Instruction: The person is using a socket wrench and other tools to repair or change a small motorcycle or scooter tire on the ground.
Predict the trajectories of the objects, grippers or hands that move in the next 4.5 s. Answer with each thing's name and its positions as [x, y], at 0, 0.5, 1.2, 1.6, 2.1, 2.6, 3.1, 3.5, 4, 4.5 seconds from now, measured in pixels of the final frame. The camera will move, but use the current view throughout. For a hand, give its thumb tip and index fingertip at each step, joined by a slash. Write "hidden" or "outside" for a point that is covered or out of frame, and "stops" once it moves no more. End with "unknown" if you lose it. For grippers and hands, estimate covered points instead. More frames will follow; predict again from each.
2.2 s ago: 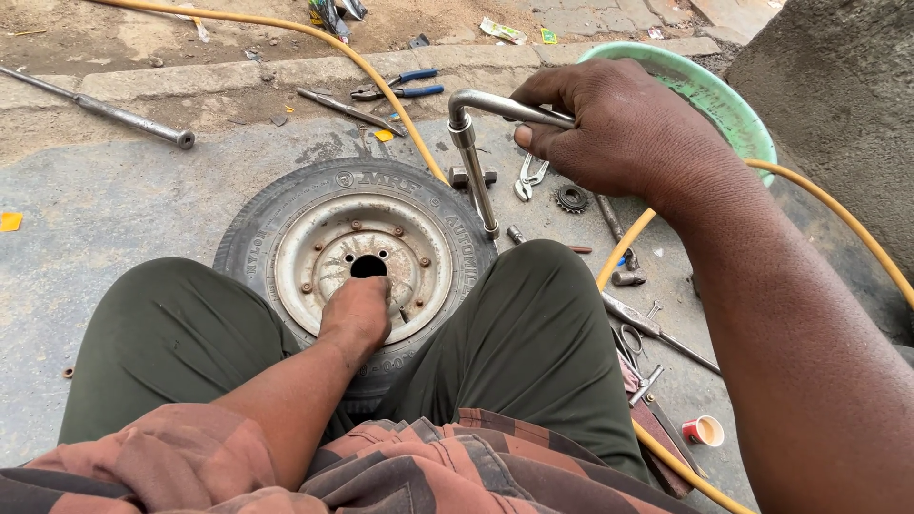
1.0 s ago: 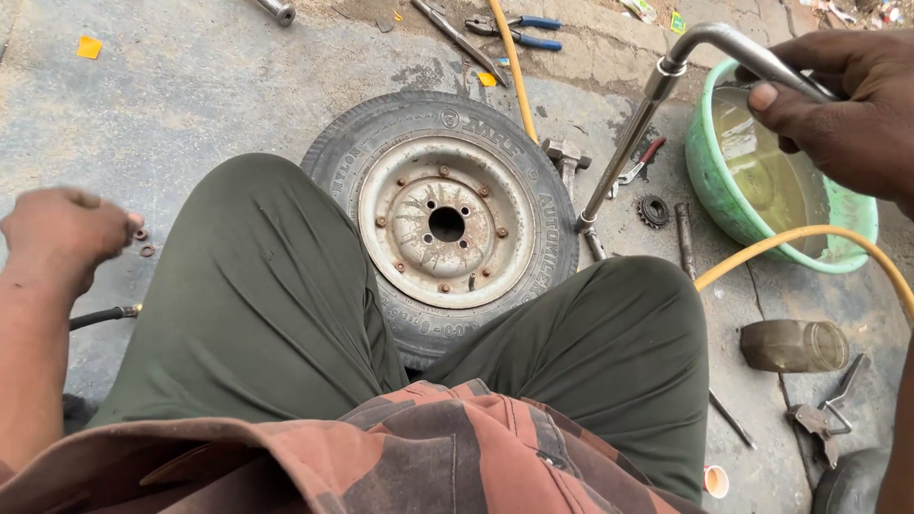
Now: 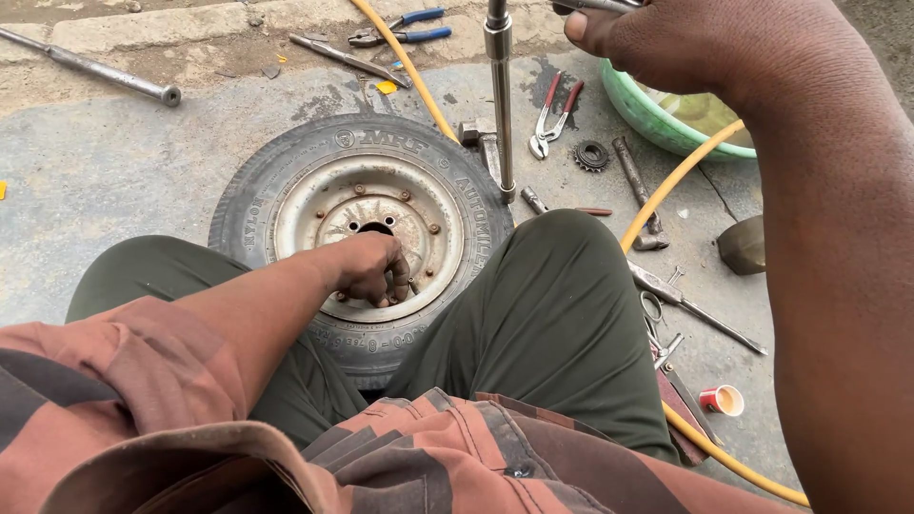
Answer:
L-shaped steel socket wrench with extension: [497, 36] [505, 33] [435, 134] [412, 140] [287, 96] [454, 149] [388, 103] [440, 150] [428, 146] [426, 143]
left hand: [380, 306]/[397, 299] [383, 303]/[401, 296] [440, 132]/[449, 119] [443, 164]/[439, 154] [480, 190]/[475, 145] [458, 141]/[469, 136] [404, 123]/[405, 119] [476, 171]/[466, 177] [470, 135]/[458, 145] [482, 126]/[471, 145]
right hand: [584, 30]/[619, 14] [587, 28]/[623, 3] [552, 137]/[535, 77] [540, 139]/[542, 110] [293, 187]/[315, 166] [410, 260]/[452, 268] [487, 148]/[529, 193] [309, 26]/[372, 60] [510, 242]/[580, 256] [406, 203]/[444, 294]

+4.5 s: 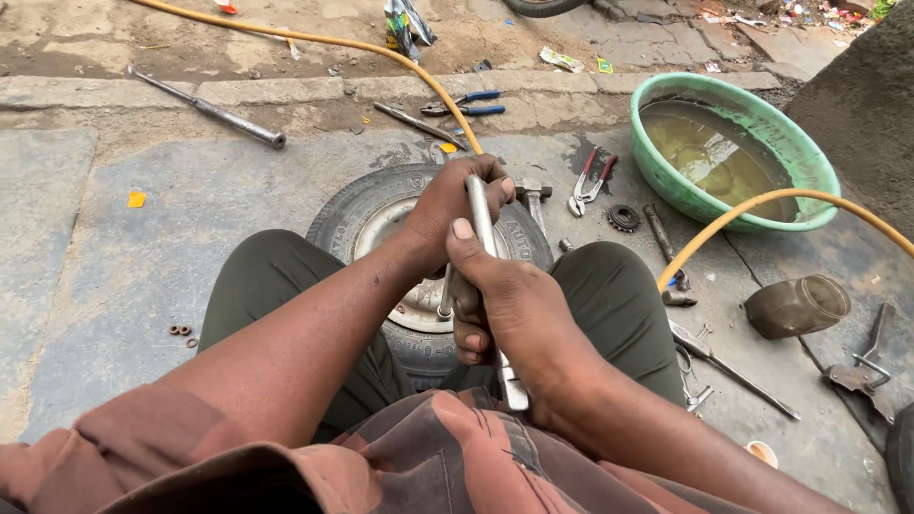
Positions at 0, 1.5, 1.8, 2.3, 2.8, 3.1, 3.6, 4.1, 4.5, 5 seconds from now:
L-shaped steel socket wrench with extension: [477, 194] [465, 237] [462, 239] [460, 241] [462, 240] [477, 240] [496, 254] stops
small rusty nut: [174, 330] [158, 343] hidden hidden hidden hidden hidden hidden hidden hidden
small rusty nut: [186, 330] [186, 330] [167, 332] hidden hidden hidden hidden hidden hidden hidden
small metal washer: [191, 343] [191, 343] [191, 343] [203, 325] hidden hidden hidden hidden hidden hidden
left hand: [518, 188]/[508, 202] [172, 346]/[152, 355] [177, 357]/[154, 355] [207, 341]/[195, 329] [232, 332]/[226, 312] [209, 305]/[203, 304] [438, 183]/[440, 178] [483, 283]/[485, 288] [494, 285]/[482, 287] [478, 280]/[479, 275]
right hand: [465, 231]/[488, 302] [460, 229]/[465, 232] [457, 230]/[466, 232] [455, 226]/[464, 229] [453, 226]/[465, 231] [493, 202]/[489, 220] [509, 315]/[533, 260] [504, 310]/[530, 260] [500, 303]/[529, 258] [502, 301]/[531, 261]

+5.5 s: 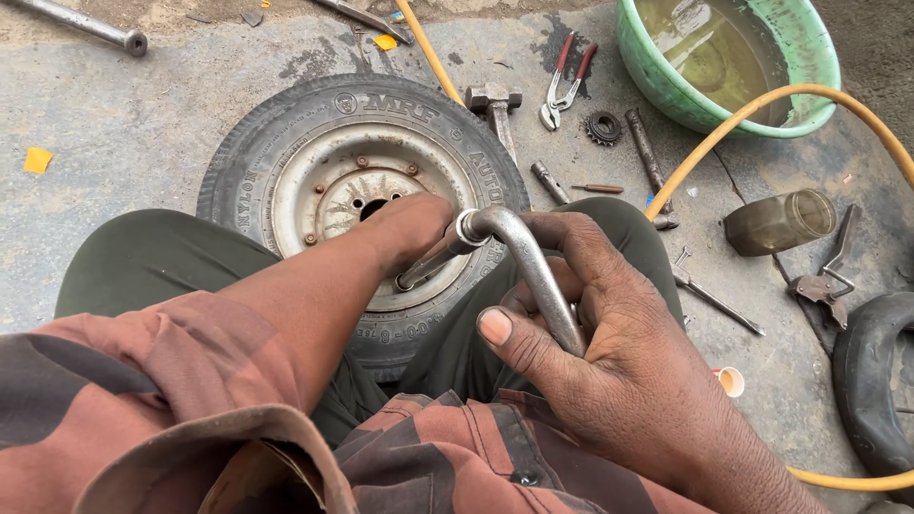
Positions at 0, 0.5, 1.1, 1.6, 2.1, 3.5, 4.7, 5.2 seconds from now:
L-shaped steel socket wrench with extension: [467, 230] [465, 230] [461, 229] [464, 229] [464, 229] [461, 220] stops
left hand: [445, 236]/[439, 237] [458, 237]/[439, 240] [437, 227]/[437, 223] [448, 234]/[439, 240] [432, 205]/[430, 203] [425, 190]/[428, 182] [439, 226]/[433, 227] [431, 237]/[432, 226]
right hand: [491, 318]/[520, 231] [489, 321]/[513, 233] [486, 319]/[515, 232] [485, 319]/[512, 234] [485, 318]/[510, 235] [481, 317]/[508, 228] [480, 300]/[506, 217] [479, 299]/[504, 216]

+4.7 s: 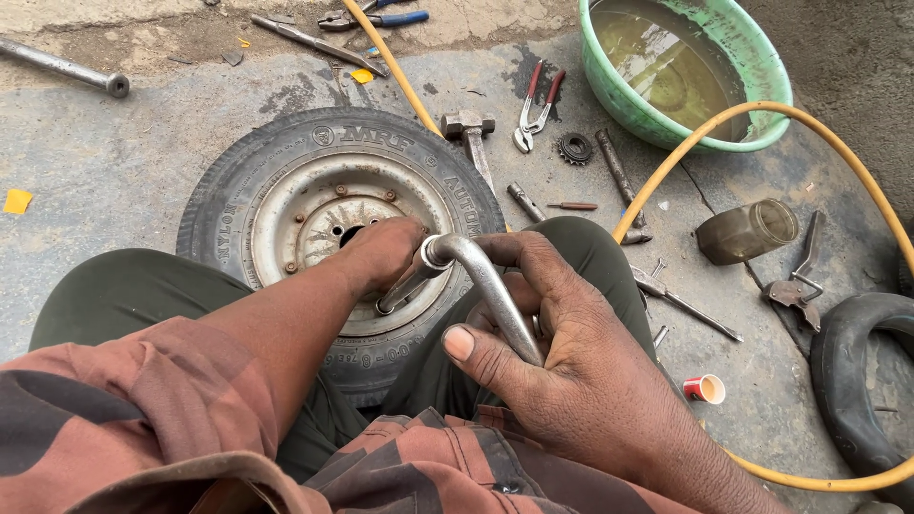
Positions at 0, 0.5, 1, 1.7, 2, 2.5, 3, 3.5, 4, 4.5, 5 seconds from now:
L-shaped steel socket wrench with extension: [433, 254] [430, 252] [427, 249] [427, 238] [448, 212] [483, 129] [480, 162] [447, 127] [469, 145] [529, 169] [487, 170]
left hand: [422, 255]/[416, 256] [414, 266]/[415, 255] [419, 264]/[416, 257] [369, 243]/[395, 229] [426, 290]/[431, 278] [487, 192]/[462, 195] [491, 200]/[474, 203] [471, 205]/[464, 173] [506, 172]/[477, 167] [562, 179]/[523, 177] [540, 172]/[515, 156]
right hand: [450, 338]/[477, 251] [449, 337]/[474, 251] [446, 333]/[474, 248] [465, 268]/[462, 284] [503, 208]/[476, 244] [602, 98]/[563, 141] [579, 149]/[569, 123] [392, 322]/[411, 290] [637, 131]/[668, 172] [545, 41]/[575, 81] [253, 71]/[308, 65]

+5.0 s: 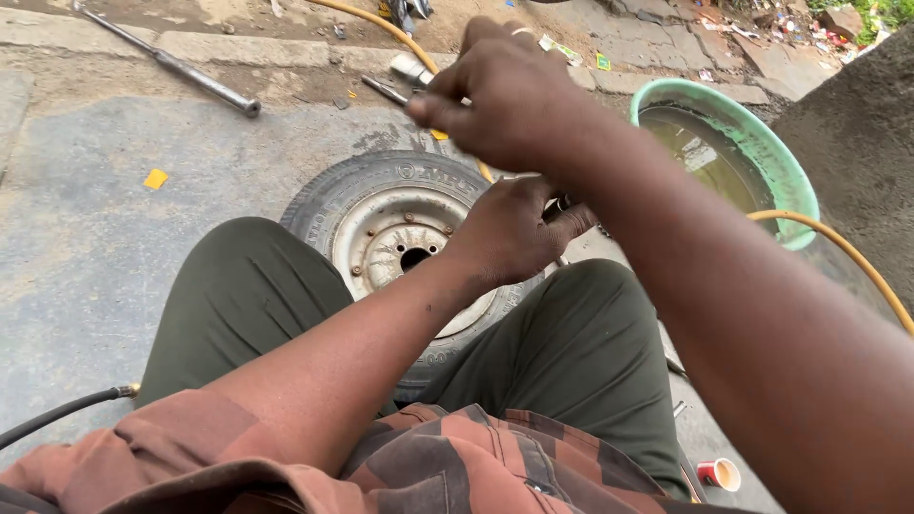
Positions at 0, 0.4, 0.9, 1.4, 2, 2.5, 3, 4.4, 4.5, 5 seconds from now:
L-shaped steel socket wrench with extension: [557, 204] [566, 185] [559, 193] [621, 169] [646, 190] [665, 190] [665, 189] [685, 200] stops
left hand: [596, 212]/[576, 203] [578, 216]/[556, 218] [564, 217]/[553, 199] [399, 244]/[417, 226] [375, 223]/[374, 219] [379, 226]/[380, 229] [382, 225]/[380, 232] [376, 222]/[377, 225] stops
right hand: [426, 116]/[451, 118] [471, 101]/[490, 100] [574, 86]/[578, 120] [622, 92]/[595, 122] [663, 123]/[627, 159] [677, 129]/[635, 170] [672, 135]/[628, 169] [693, 148]/[648, 180] [691, 148]/[649, 180] [683, 149]/[641, 181]

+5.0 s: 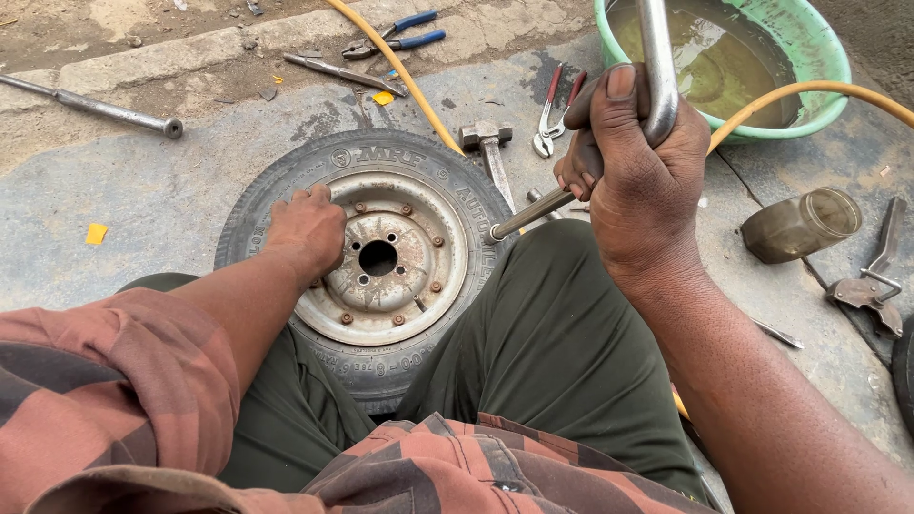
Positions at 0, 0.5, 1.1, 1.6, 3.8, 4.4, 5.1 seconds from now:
L-shaped steel socket wrench with extension: [631, 146] [627, 149] [625, 146] [624, 153] [269, 97] [249, 79] [223, 88]
left hand: [327, 232]/[329, 230] [331, 223]/[337, 225] [329, 232]/[341, 220] [330, 230]/[335, 225] [312, 100]/[315, 110] [310, 64]/[322, 97] [297, 44]/[298, 70]
right hand: [618, 73]/[580, 127] [606, 77]/[571, 122] [604, 80]/[569, 129] [607, 81]/[574, 132] outside/[400, 31] unknown

